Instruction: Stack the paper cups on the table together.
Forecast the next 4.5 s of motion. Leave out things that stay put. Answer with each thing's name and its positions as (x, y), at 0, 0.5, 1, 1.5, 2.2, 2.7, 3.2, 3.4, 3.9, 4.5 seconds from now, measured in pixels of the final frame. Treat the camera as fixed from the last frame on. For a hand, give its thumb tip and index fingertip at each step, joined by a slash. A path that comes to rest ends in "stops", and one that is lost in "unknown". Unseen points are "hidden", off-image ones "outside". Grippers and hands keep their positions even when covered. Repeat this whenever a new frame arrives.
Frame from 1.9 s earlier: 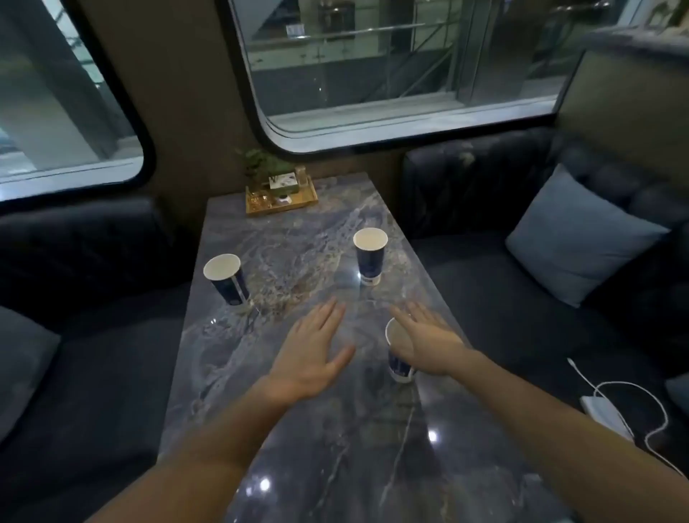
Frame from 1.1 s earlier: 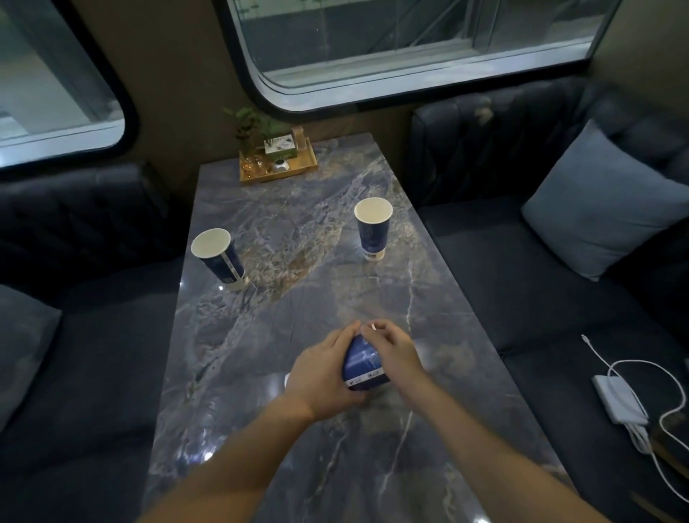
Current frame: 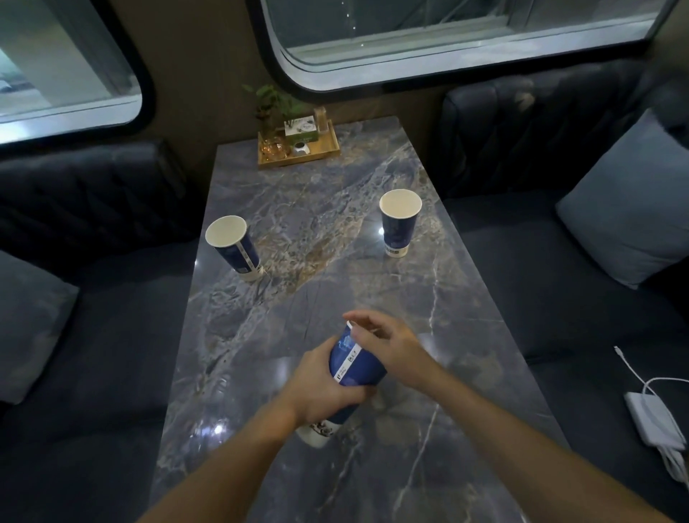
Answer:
blue paper cup: (347, 377) (337, 340) (323, 335) (313, 351) (290, 416) (255, 465) outside outside outside outside
blue paper cup: (399, 222) (399, 222) (392, 233) (394, 221) (376, 283) (327, 364) (323, 438) (322, 459) (324, 499) (324, 512)
left hand: (369, 394)/(357, 356) (360, 352)/(341, 318) (344, 345)/(325, 312) (337, 365)/(317, 333) (318, 437)/(296, 389) (288, 489)/(261, 433) outside/(244, 494) outside/(252, 503) outside/(262, 509) outside/(276, 501)
right hand: (350, 329)/(342, 320) (388, 249)/(390, 233) (378, 213)/(385, 189) (377, 219)/(386, 197) (383, 269)/(399, 241) (352, 339)/(355, 301) (353, 415)/(349, 372) (351, 430)/(343, 394) (358, 492)/(347, 460) (330, 487)/(308, 466)

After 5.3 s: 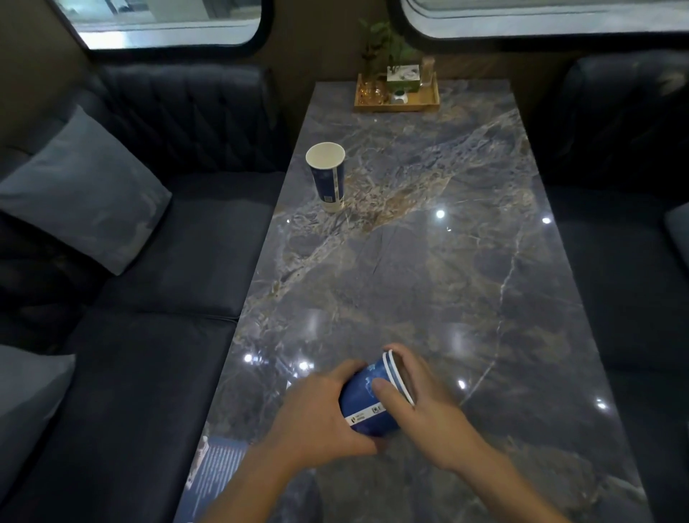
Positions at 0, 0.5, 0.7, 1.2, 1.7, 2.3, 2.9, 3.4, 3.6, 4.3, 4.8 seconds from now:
blue paper cup: (364, 403) (369, 386) (370, 376) (339, 329) (316, 289) (294, 276) (294, 304) (283, 378) (272, 415) outside outside
blue paper cup: (388, 384) (395, 367) (394, 357) (352, 306) (322, 265) (301, 252) (303, 278) (296, 345) (287, 379) outside outside
blue paper cup: (327, 175) (327, 175) (327, 175) (327, 175) (327, 175) (325, 170) (349, 200) (349, 263) (354, 316) (259, 522) outside
left hand: (382, 443)/(372, 375) (383, 432)/(369, 368) (378, 421)/(363, 366) (360, 366)/(336, 332) (334, 315)/(310, 297) (313, 298)/(290, 278) (312, 334)/(288, 311) (296, 423)/(277, 389) (287, 464)/(267, 429) outside outside
right hand: (376, 383)/(378, 358) (391, 360)/(397, 328) (391, 346)/(396, 315) (362, 315)/(362, 299) (351, 254)/(346, 249) (325, 183)/(323, 170) (352, 215)/(349, 204) (376, 249)/(378, 258) (388, 286)/(390, 303) (267, 519)/outside outside

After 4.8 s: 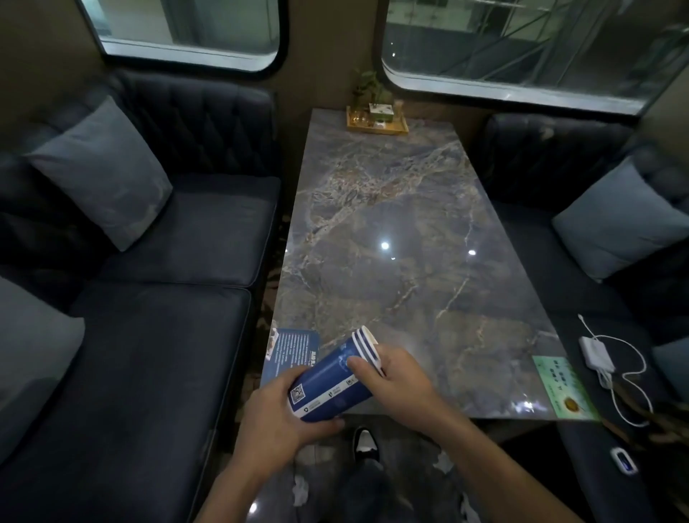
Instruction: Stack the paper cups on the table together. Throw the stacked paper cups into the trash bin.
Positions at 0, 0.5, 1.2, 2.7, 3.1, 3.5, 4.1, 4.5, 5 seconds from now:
blue paper cup: (326, 386) (325, 393) (348, 436) outside outside outside outside outside outside
blue paper cup: (355, 361) (367, 370) (398, 432) outside outside outside outside outside outside
blue paper cup: (364, 352) (379, 365) (408, 431) outside outside outside outside outside outside
left hand: (347, 432)/(322, 368) (296, 422)/(284, 392) (299, 434)/(294, 434) outside outside outside outside outside outside
right hand: (347, 356)/(358, 376) (369, 368)/(365, 380) (416, 448)/(411, 438) outside outside outside outside outside outside

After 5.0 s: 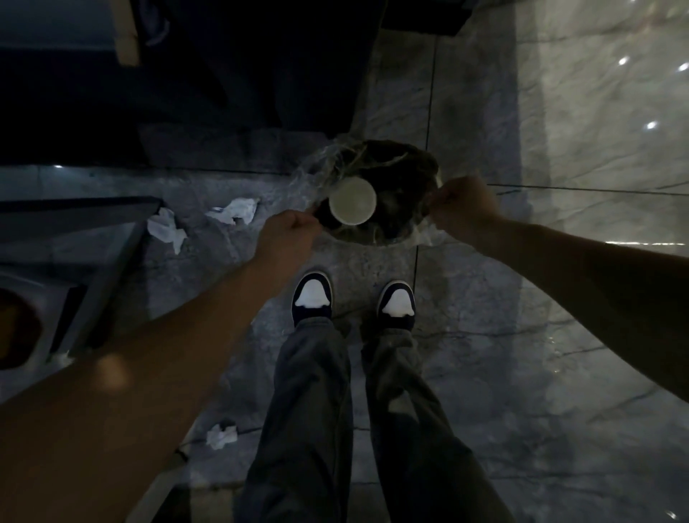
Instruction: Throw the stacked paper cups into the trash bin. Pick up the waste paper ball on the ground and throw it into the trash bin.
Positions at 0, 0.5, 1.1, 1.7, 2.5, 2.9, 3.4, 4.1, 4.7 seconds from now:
crumpled white tissue: (166, 230) (166, 230) (166, 230) (166, 230) (166, 230) (166, 230) (166, 228) (181, 231) (172, 251)
left hand: (314, 225)/(319, 229) (231, 261)/(236, 265) (149, 324)/(150, 330) (150, 266)/(156, 267) (179, 249)/(167, 232) (199, 257)/(181, 220) (208, 258)/(189, 222) (196, 254)/(188, 237) (165, 250)/(165, 249)
right hand: (436, 205)/(426, 211) (361, 217)/(359, 224) (254, 265)/(261, 270) (204, 229)/(210, 229) (228, 210)/(209, 197) (239, 217)/(211, 195) (252, 229)/(233, 225) (239, 224)/(237, 213) (238, 212)/(230, 213)

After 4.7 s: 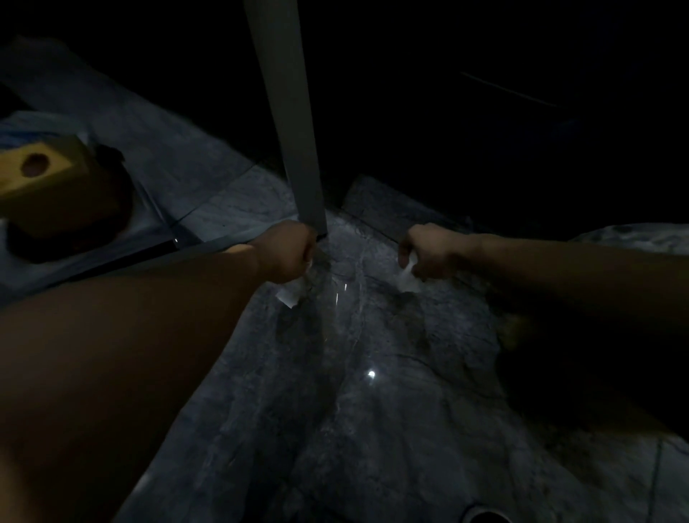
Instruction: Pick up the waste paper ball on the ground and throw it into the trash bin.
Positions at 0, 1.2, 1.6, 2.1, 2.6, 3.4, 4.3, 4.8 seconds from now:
crumpled white tissue: (309, 264) (329, 228) (333, 233) (328, 238) (331, 242) (337, 235) (57, 353) outside
crumpled white tissue: (409, 274) (346, 241) (349, 246) (341, 246) (338, 244) (339, 234) (62, 349) outside
left hand: (307, 256)/(304, 257) (342, 204)/(370, 243) (354, 204)/(375, 242) (350, 209)/(364, 242) (357, 213)/(362, 241) (356, 193)/(360, 226) (91, 292)/(87, 314) outside
right hand: (417, 270)/(405, 267) (334, 223)/(339, 216) (344, 235)/(346, 228) (343, 240)/(338, 240) (342, 230)/(339, 236) (359, 207)/(356, 217) (201, 320)/(211, 325) outside

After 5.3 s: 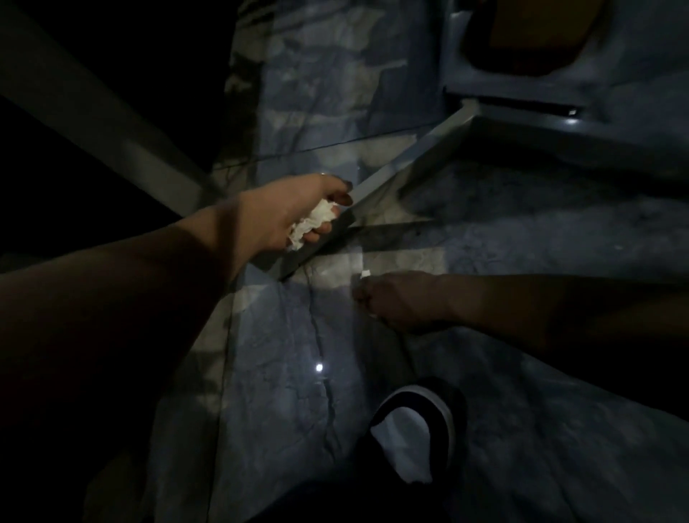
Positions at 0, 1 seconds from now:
crumpled white tissue: (311, 223) outside
crumpled white tissue: (313, 222) outside
crumpled white tissue: (366, 283) outside
left hand: (348, 186)/(346, 203) outside
right hand: (375, 313)/(367, 305) outside

